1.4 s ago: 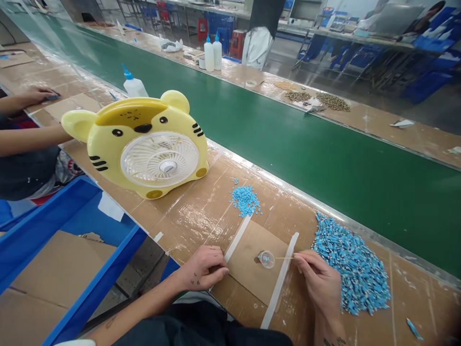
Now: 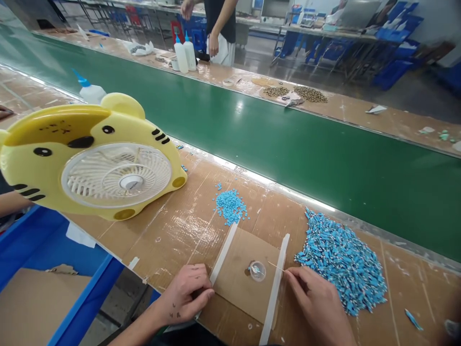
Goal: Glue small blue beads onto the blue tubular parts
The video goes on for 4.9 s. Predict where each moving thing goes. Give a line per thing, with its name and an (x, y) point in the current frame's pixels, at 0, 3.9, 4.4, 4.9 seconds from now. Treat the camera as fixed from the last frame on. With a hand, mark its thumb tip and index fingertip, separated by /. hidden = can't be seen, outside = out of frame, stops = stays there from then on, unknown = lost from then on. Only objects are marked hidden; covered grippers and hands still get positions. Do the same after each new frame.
thin wooden glue stick: (276, 267) hidden hidden (265, 286)
left hand: (210, 290)/(205, 297) (117, 190)/(119, 186) (209, 261)/(210, 260) (209, 258)/(209, 258)

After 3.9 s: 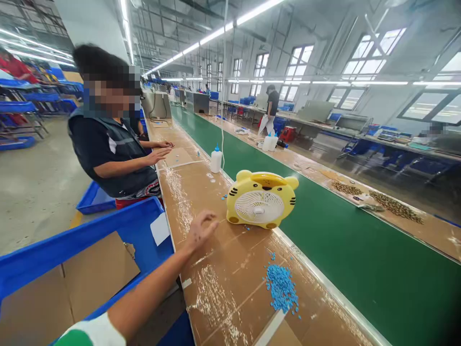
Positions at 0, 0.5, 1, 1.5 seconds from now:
left hand: (216, 221)/(216, 218) (247, 338)/(248, 338) (246, 333)/(246, 333) (247, 332)/(244, 333)

